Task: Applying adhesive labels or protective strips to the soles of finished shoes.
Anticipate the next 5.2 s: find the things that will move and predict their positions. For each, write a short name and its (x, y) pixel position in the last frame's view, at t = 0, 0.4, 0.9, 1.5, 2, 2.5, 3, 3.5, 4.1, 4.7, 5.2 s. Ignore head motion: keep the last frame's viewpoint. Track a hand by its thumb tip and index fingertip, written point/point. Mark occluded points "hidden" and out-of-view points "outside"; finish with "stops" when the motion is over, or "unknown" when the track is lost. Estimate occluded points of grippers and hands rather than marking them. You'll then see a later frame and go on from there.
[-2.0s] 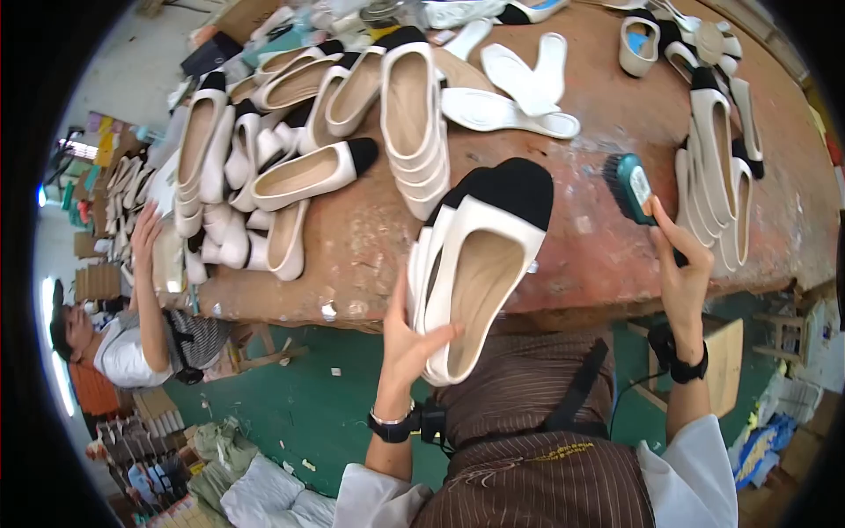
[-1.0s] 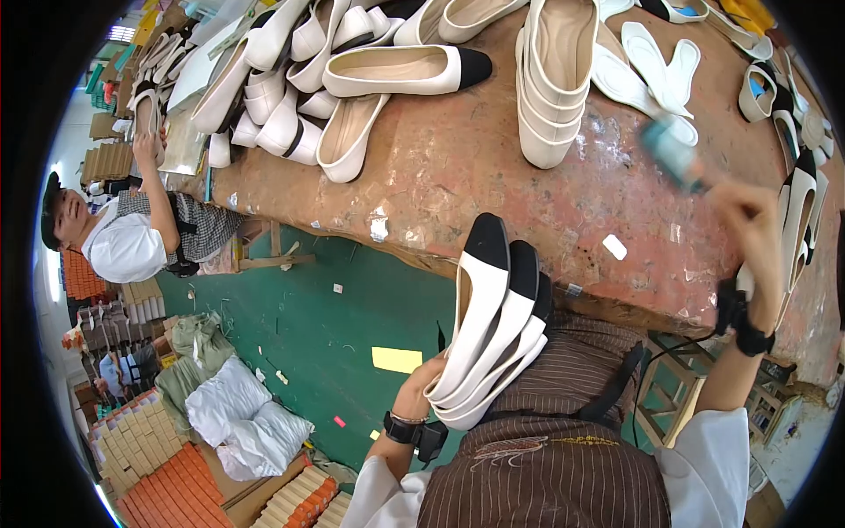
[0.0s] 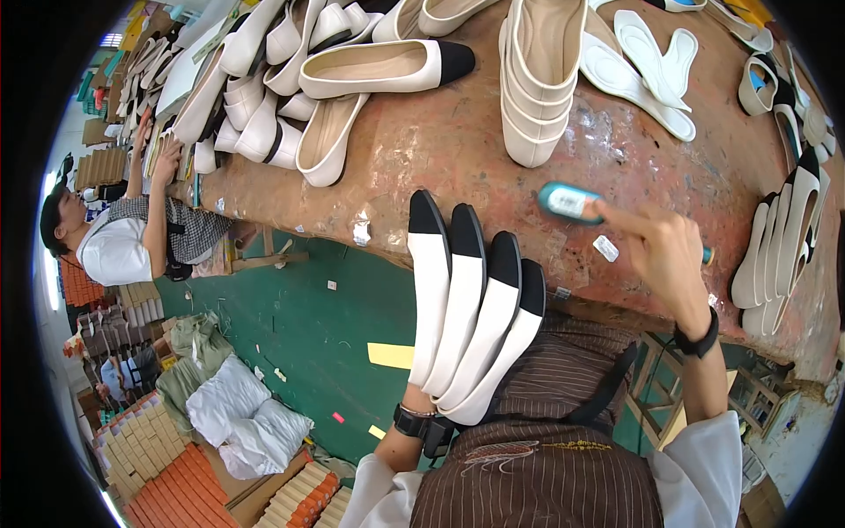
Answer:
teal hand brush: (576, 205) (524, 326) (548, 258) (504, 284) (557, 165) (558, 210) (582, 231) (564, 233) (592, 246) (627, 339) (624, 248)
nested stack of cream black-toed flats: hidden hidden hidden hidden (502, 308) (522, 319) (527, 318) (527, 324) (526, 328) (509, 317) (428, 104)
right hand: (629, 239)/(600, 219) (599, 312)/(560, 311) (626, 269)/(593, 256) (587, 266)/(538, 263) (636, 197)/(600, 165) (625, 245)/(601, 217) (662, 263)/(634, 240) (634, 274)/(601, 256) (653, 272)/(628, 249) (662, 344)/(651, 331) (651, 281)/(647, 257)

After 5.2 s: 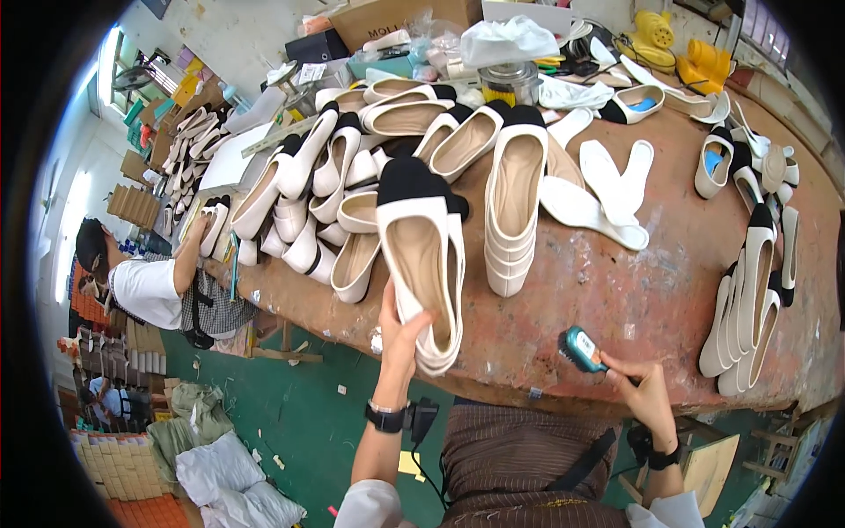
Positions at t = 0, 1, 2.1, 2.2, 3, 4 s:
teal hand brush: (585, 351) (594, 333) (615, 314) stops
nested stack of cream black-toed flats: (422, 264) (434, 198) stops
cream flat with black toe: (363, 211) (377, 193) (252, 146) stops
small stack of cream black-toed flats: (306, 154) (306, 154) (306, 154) (308, 151) (282, 163) (368, 263)
left hand: (431, 313)/(406, 275) (371, 222)/(375, 217) (351, 192)/(341, 157) (347, 191)/(341, 158) (250, 173)/(250, 160) (392, 331)/(374, 328)
right hand: (611, 374)/(606, 355) (612, 351)/(607, 338) (630, 340)/(627, 319) (629, 341)/(627, 321) (627, 337)/(628, 324) (626, 333)/(628, 321)

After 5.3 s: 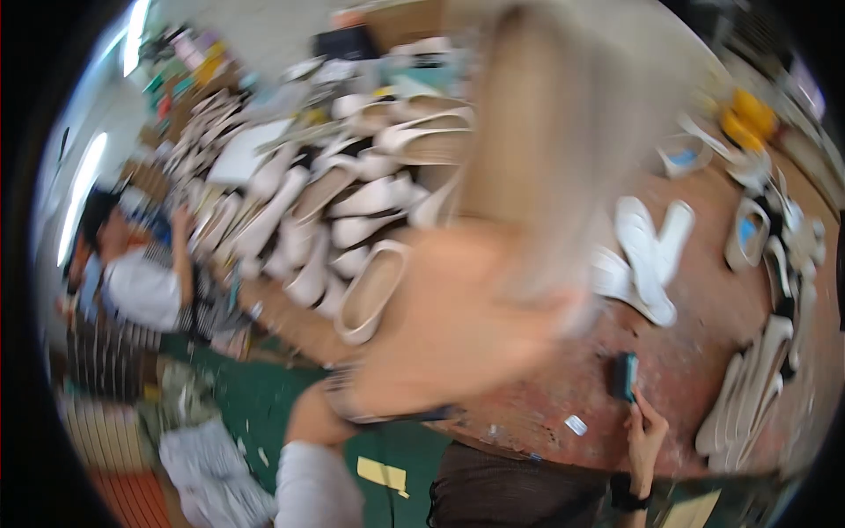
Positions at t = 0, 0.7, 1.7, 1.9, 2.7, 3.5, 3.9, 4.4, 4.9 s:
teal hand brush: (626, 379) (635, 379) (632, 386) (633, 389) (634, 396) (628, 387) (636, 377) hidden hidden
small stack of cream black-toed flats: (541, 165) (634, 334) stops
small stack of cream black-toed flats: (317, 201) (317, 201) (324, 191) (287, 187) (280, 203) (283, 192) (420, 76) (610, 237) (603, 250)
left hand: (524, 318)/(513, 299) (392, 306)/(385, 288) (316, 229)/(302, 212) (282, 201)/(279, 192) (257, 223)/(263, 215) (293, 210)/(271, 192) (453, 141)/(390, 75) (629, 337)/(596, 230) (467, 274)/(435, 227)

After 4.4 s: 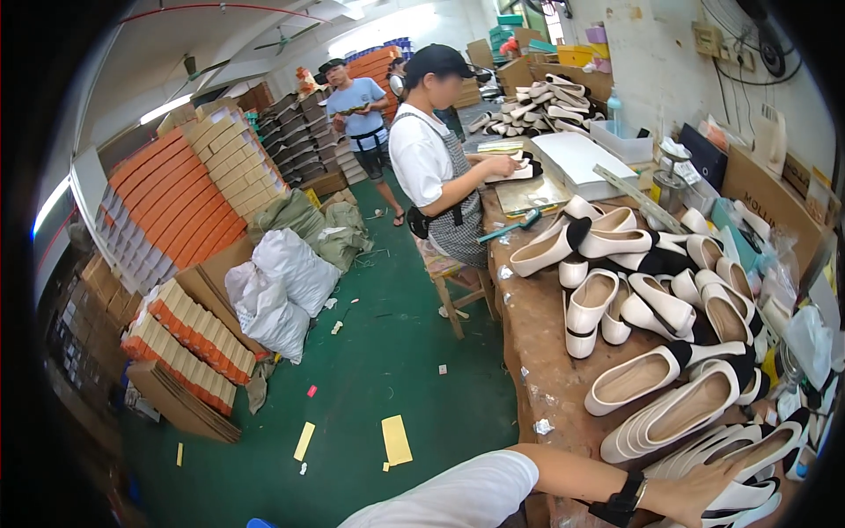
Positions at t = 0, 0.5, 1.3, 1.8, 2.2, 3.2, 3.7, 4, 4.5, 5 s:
cream flat with black toe: (548, 248) (548, 248) (548, 248) (551, 270) (565, 292) (534, 241) stops
left hand: outside/(751, 462) (700, 423)/(720, 381) (543, 282)/(539, 260) (546, 271)/(546, 267) (539, 287)/(555, 282) (589, 396)/(611, 373) (580, 496)/(603, 480) outside outside outside

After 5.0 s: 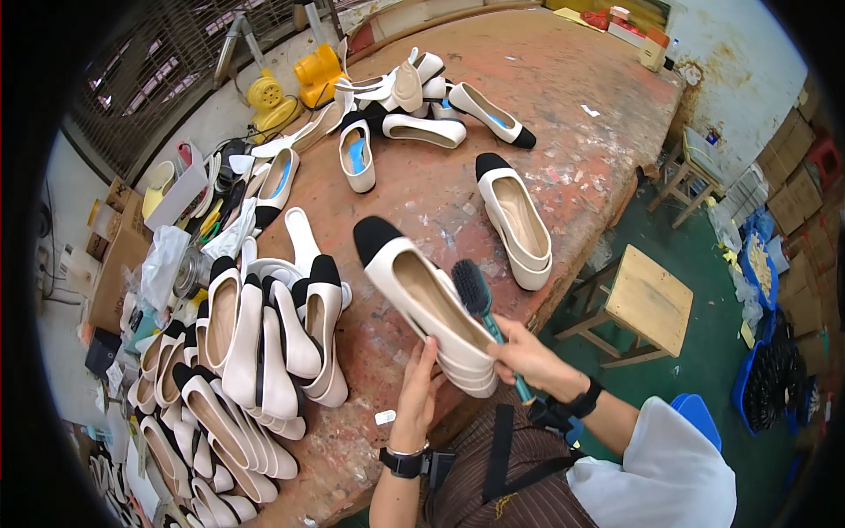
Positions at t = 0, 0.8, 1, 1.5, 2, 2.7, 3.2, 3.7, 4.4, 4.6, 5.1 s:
teal hand brush: (475, 293) (444, 303) (361, 434) hidden hidden hidden hidden hidden hidden hidden (363, 315)
nested stack of cream black-toed flats: (429, 310) (380, 425) (365, 448) (357, 450) (354, 445) (362, 442) (362, 443) (370, 443) stops
left hand: (425, 344)/(432, 340) (405, 452)/(328, 432) (413, 466)/(335, 449) (411, 442)/(340, 420) (409, 435)/(336, 415) (413, 433)/(337, 414) (411, 428)/(339, 422) (423, 425)/(345, 428) (424, 424)/(346, 429) (428, 421)/(347, 425) (416, 426)/(339, 430)
right hand: (486, 348)/(468, 327) (477, 330)/(459, 306) (407, 408)/(376, 417) (312, 354)/(300, 349) (465, 312)/(465, 306) (448, 360)/(450, 343) (466, 347)/(462, 338) unknown

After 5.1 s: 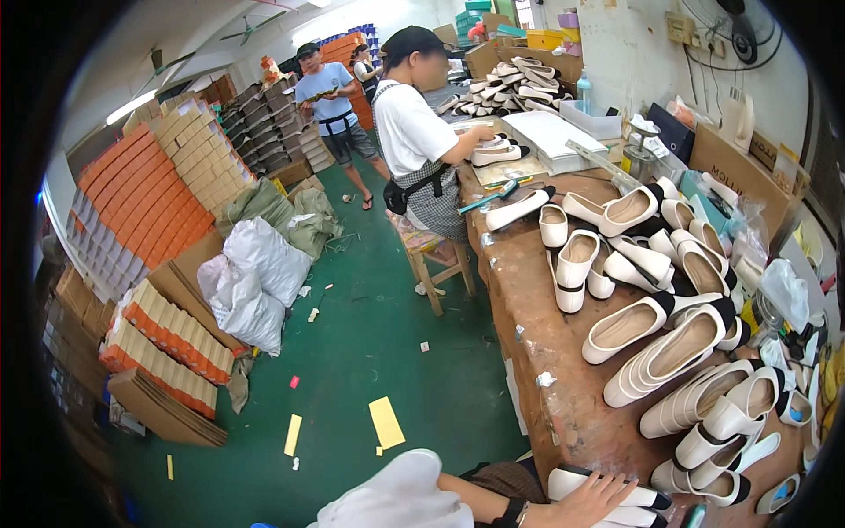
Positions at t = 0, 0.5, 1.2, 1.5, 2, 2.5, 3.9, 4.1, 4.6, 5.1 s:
teal hand brush: (695, 517) outside outside outside outside outside (548, 503) (615, 511) outside outside
nested stack of cream black-toed flats: (607, 499) (605, 495) (605, 516) (619, 517) (613, 519) (618, 519) (500, 497) (508, 494) (495, 490) (471, 480)
left hand: outside/(634, 478) outside/(636, 482) (593, 527)/(628, 477) (585, 523)/(637, 473) (581, 520)/(629, 473) (586, 518)/(632, 466) (483, 483)/(493, 491) (488, 483)/(497, 491) (468, 477)/(482, 482) (464, 482)/(477, 484)
right hand: outside outside outside outside outside outside outside/(585, 520) outside/(622, 527) outside outside

